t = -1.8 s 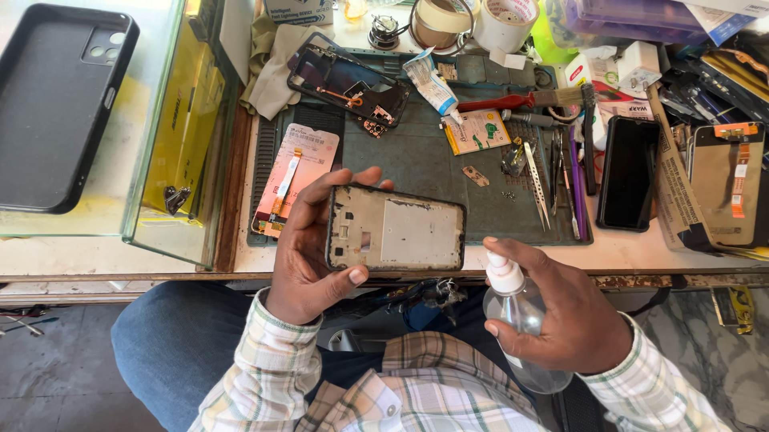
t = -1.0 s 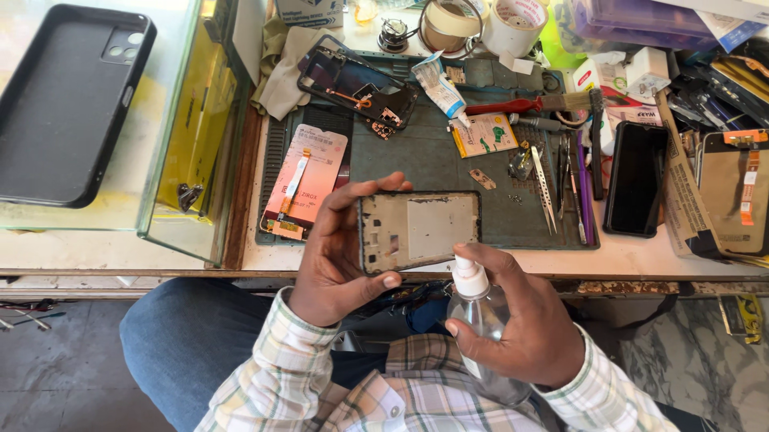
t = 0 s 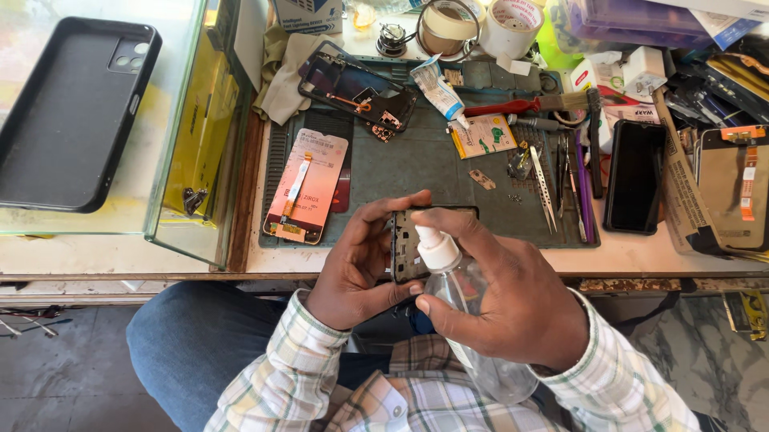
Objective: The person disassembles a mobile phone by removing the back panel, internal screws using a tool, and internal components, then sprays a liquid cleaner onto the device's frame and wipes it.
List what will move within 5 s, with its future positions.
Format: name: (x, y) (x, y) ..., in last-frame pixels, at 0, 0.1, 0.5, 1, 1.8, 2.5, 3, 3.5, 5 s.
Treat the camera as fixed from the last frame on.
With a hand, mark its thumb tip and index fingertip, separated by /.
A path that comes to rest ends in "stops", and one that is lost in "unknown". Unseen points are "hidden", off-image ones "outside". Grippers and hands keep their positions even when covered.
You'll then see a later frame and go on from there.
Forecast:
phone frame with silver inner plate: (430, 240) (430, 239) (419, 229) (416, 220) (405, 208) (427, 214) stops
clear spray bottle: (471, 314) (473, 316) (610, 110) (491, 25) (502, 41) stops
small white wipe: (519, 67) (519, 67) (519, 67) (545, 67) (570, 66) (511, 210) (495, 210) (480, 215) (478, 216)
left hand: (419, 291)/(407, 202) (420, 293)/(406, 202) (402, 270)/(382, 184) (403, 258)/(378, 176) (389, 237)/(359, 164) (416, 246)/(369, 175) (414, 254)/(362, 185) (463, 249)/(421, 187) (459, 248)/(419, 190)
right hand: (426, 307)/(423, 212) (431, 311)/(424, 218) (614, 88)/outside outside (552, 71)/(564, 74) (499, 221)/(499, 205) (497, 219)/(491, 203) (492, 222)/(485, 211) (500, 222)/(484, 214)

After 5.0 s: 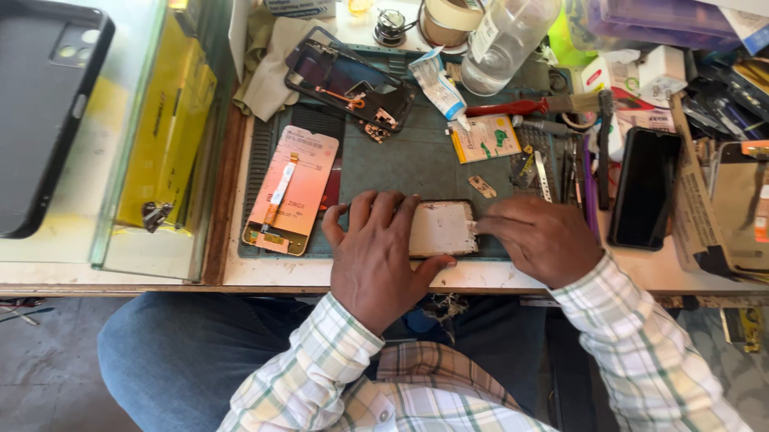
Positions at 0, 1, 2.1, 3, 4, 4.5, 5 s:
phone frame with silver inner plate: (416, 228) (418, 227) (431, 225) (428, 225) (420, 229) stops
small white wipe: (473, 227) (479, 219) (499, 224) (487, 227) (530, 151) stops
small metal blade: hidden hidden hidden hidden hidden (486, 179) (509, 210)
left hand: (451, 262)/(411, 197) (451, 262)/(413, 198) (459, 265)/(421, 190) (456, 265)/(421, 192) (450, 270)/(421, 196) (442, 291)/(414, 183) (400, 269)/(366, 186)
right hand: (497, 232)/(481, 223) (497, 225)/(485, 215) (508, 226)/(507, 217) (491, 230)/(498, 225) (521, 157)/(525, 142) (482, 185)/(490, 177) (511, 222)/(513, 201)

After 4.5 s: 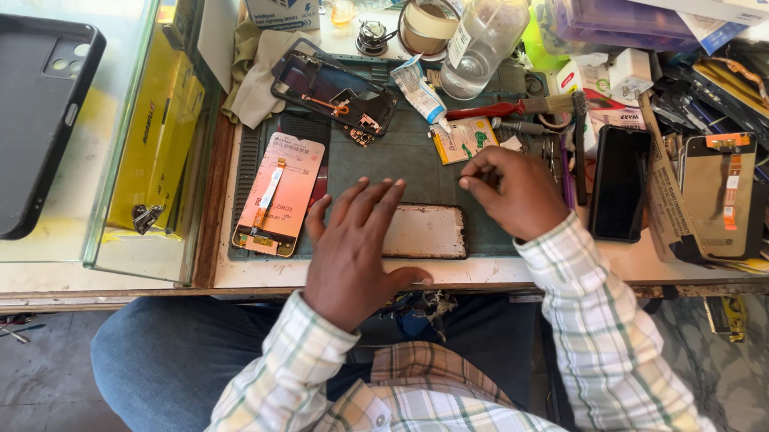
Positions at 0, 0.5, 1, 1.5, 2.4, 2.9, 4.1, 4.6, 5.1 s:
phone frame with silver inner plate: (404, 230) (403, 230) (412, 225) (409, 210) (407, 208) (408, 206) (403, 233) (399, 237) (398, 238)
small metal blade: (466, 178) (489, 206) (486, 205) (480, 209) (474, 176) (478, 190) (446, 180) (424, 182) (421, 183)
left hand: (428, 285)/(396, 182) (387, 266)/(351, 187) (403, 263)/(359, 187) (407, 247)/(356, 177) (424, 294)/(384, 226) (407, 265)/(371, 203) (406, 276)/(357, 216) (408, 308)/(355, 225) (398, 300)/(358, 227)
right hand: (463, 183)/(470, 176) (491, 218)/(493, 197) (487, 218)/(486, 203) (478, 216)/(477, 207) (479, 182)/(481, 174) (481, 193)/(486, 189) (449, 184)/(449, 173) (431, 187)/(434, 177) (426, 187)/(429, 181)

